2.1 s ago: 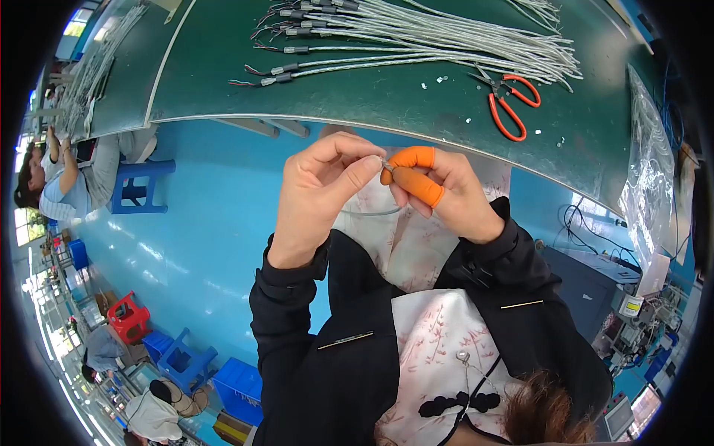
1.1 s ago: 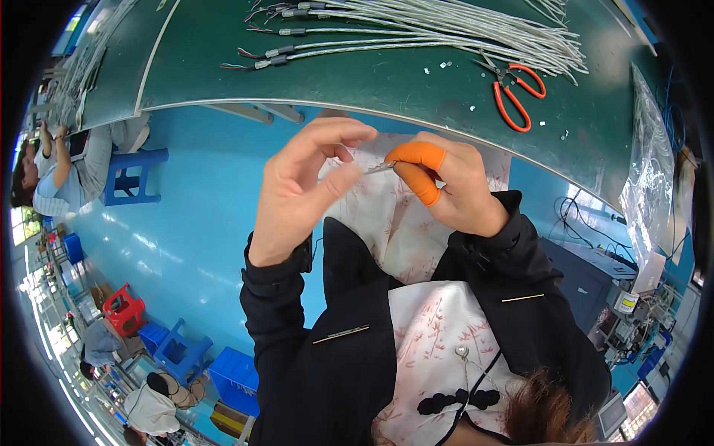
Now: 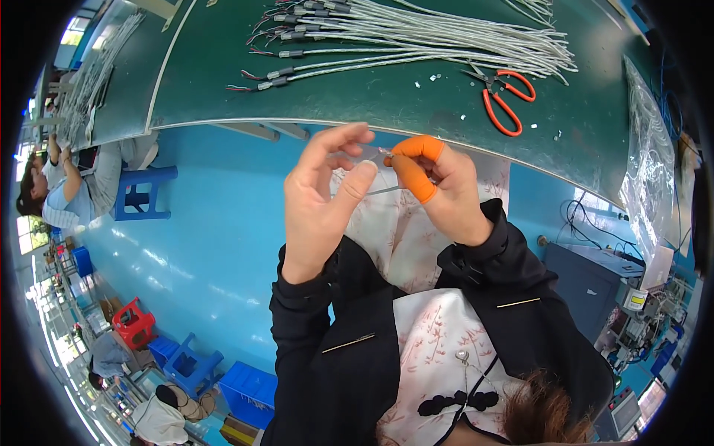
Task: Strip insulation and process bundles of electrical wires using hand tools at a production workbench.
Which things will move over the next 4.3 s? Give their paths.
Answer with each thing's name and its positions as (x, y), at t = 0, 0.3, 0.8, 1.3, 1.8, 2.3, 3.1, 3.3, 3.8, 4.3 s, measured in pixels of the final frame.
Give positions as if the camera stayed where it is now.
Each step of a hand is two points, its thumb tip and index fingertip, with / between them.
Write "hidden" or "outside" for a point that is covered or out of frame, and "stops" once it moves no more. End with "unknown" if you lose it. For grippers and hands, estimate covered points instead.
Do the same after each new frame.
thin grey cable: (384, 153) (381, 159) (404, 148) (404, 148) (401, 162) (381, 169) (345, 222) (347, 196) (362, 175) (365, 184)
left hand: (373, 162)/(371, 143) (381, 174)/(377, 158) (395, 156)/(400, 145) (398, 163)/(383, 138) (391, 167)/(393, 158) (363, 173)/(368, 168) (336, 223)/(334, 224) (342, 202)/(341, 199) (359, 183)/(351, 169) (363, 194)/(361, 184)
right hand: (399, 167)/(395, 157) (396, 172)/(397, 159) (413, 162)/(407, 155) (418, 160)/(413, 150) (410, 174)/(411, 161) (390, 172)/(391, 157) (356, 227)/(353, 215) (357, 208)/(355, 202) (373, 180)/(366, 183) (374, 198)/(371, 184)

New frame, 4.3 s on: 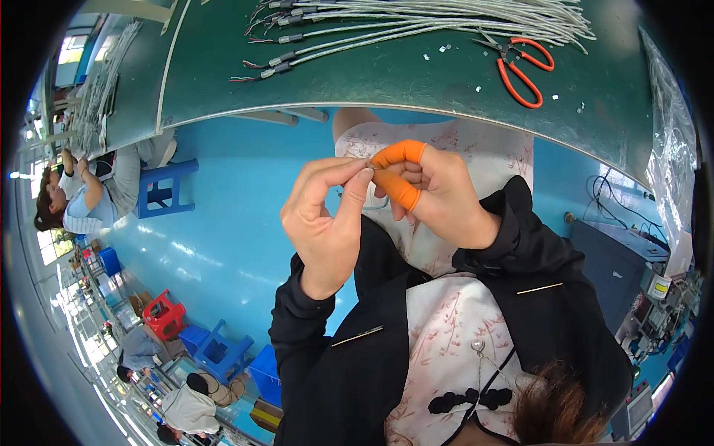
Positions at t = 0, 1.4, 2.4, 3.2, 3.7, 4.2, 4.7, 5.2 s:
thin grey cable: (370, 166) (378, 195) (380, 154) (383, 144) (398, 139) (402, 130) (400, 134) (388, 153)
left hand: (369, 177)/(366, 166) (371, 197)/(369, 194) (378, 161)/(363, 137) (378, 151)/(372, 146) (396, 142)/(390, 139) (397, 139)/(392, 131) (389, 147)/(376, 117) (384, 169)/(383, 148)
right hand: (381, 181)/(378, 165) (398, 200)/(388, 189) (394, 158)/(392, 145) (400, 166)/(397, 147) (414, 156)/(411, 137) (414, 138)/(402, 139) (415, 137)/(406, 128) (390, 175)/(379, 129)

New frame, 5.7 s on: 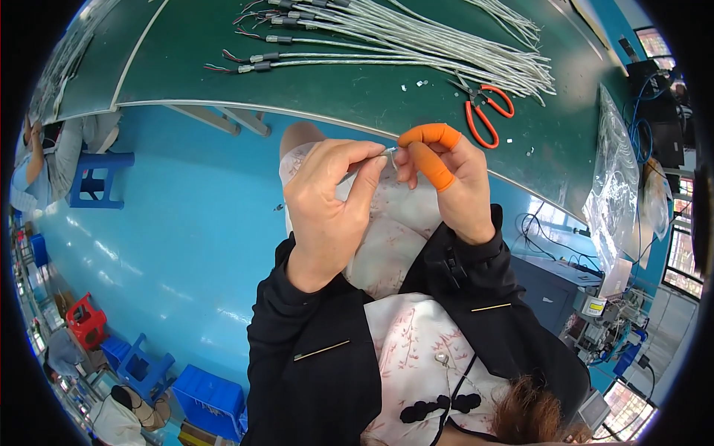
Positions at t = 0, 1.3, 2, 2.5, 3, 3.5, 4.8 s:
left hand: (379, 163)/(377, 152) (382, 155)/(381, 144) (382, 159)/(381, 147) (383, 156)/(384, 146) (382, 156)/(382, 147) (388, 155)/(392, 154) (369, 152)/(384, 162)
right hand: (414, 152)/(402, 138) (407, 157)/(401, 144) (407, 160)/(400, 147) (410, 158)/(404, 144) (412, 158)/(409, 139) (410, 161)/(409, 145) (398, 163)/(394, 146)

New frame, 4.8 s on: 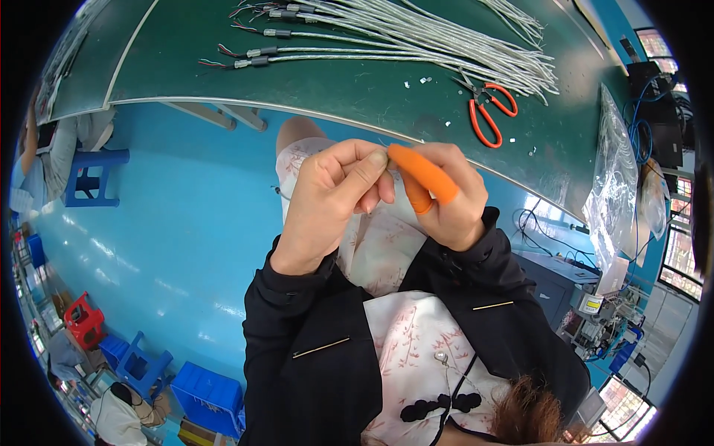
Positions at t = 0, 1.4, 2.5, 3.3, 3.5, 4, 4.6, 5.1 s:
thin grey cable: (386, 154) (436, 143) (430, 140) (428, 137) (427, 135) (429, 133) (423, 127) (422, 123)
left hand: (378, 155)/(393, 166) (425, 148)/(430, 145) (425, 149)/(430, 142) (416, 146)/(418, 135) (414, 145)/(419, 134) (417, 146)/(420, 134) (416, 140)/(412, 127) (420, 133)/(420, 126)
right hand: (406, 166)/(404, 149) (444, 145)/(439, 130) (457, 125)/(450, 113) (452, 133)/(435, 128) (447, 138)/(433, 128) (440, 137)/(434, 123) (442, 135)/(433, 121) (508, 101)/(515, 90)

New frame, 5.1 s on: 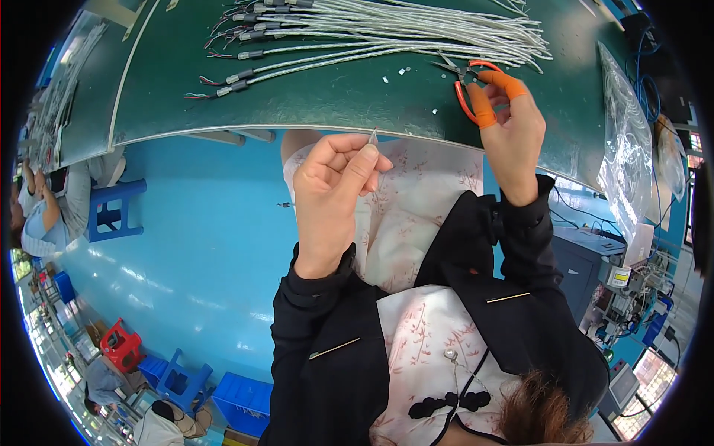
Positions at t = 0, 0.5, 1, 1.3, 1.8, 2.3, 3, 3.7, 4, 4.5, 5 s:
thin grey cable: (373, 139) (383, 127) (399, 119) (402, 111) (408, 110) (401, 104) outside (470, 50) (462, 58) (459, 66) (469, 74)
orange-handled scissors: (470, 80) (470, 80) (470, 80) (470, 80) (470, 80) (472, 77) (517, 68) (485, 101) (465, 103) (458, 102) (463, 107)
left hand: (371, 150)/(372, 142) (375, 138)/(390, 132) (396, 128)/(407, 123) (398, 120)/(411, 118) (405, 118)/(409, 107) (396, 113)/(392, 99) (453, 7)/outside (471, 65)/(468, 52) (463, 73)/(460, 56) (459, 79)/(453, 63) (468, 89)/(464, 72)
right hand: (473, 91)/(480, 76) (491, 88)/(500, 73) (500, 81)/(507, 60) (506, 79)/(507, 60) (477, 84)/(476, 62) (498, 79)/(506, 66) (577, 69)/(570, 54) (537, 106)/(530, 80) (515, 119)/(514, 81) (507, 113)/(510, 72) (511, 120)/(508, 81)

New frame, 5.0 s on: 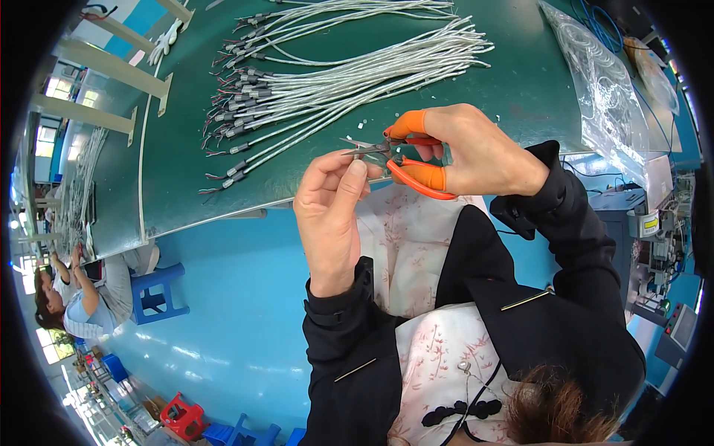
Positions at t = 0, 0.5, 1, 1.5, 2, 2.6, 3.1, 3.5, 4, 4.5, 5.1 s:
thin grey cable: (357, 156) (359, 161) (359, 162) (358, 163) (355, 168) (350, 173) (359, 175) (355, 171) (354, 172) (352, 174) (356, 180)
orange-handled scissors: (402, 156) (405, 158) (405, 156) (402, 159) (402, 160) (400, 162) (412, 110) (402, 103) stops
left hand: (358, 169)/(354, 155) (360, 174)/(355, 159) (358, 173)/(359, 158) (360, 171)/(358, 159) (354, 178)/(355, 163) (350, 182)/(362, 170) (358, 186)/(359, 171) (355, 184)/(349, 175) (354, 183)/(347, 174) (351, 185)/(344, 177) (353, 191)/(345, 182)
right hand: (411, 169)/(401, 136) (413, 172)/(404, 141) (416, 169)/(405, 140) (414, 172)/(405, 143) (415, 172)/(403, 143) (411, 176)/(398, 146) (423, 128)/(419, 97) (401, 142)/(397, 124) (369, 177)/(361, 164) (362, 180)/(355, 165) (364, 180)/(360, 171)

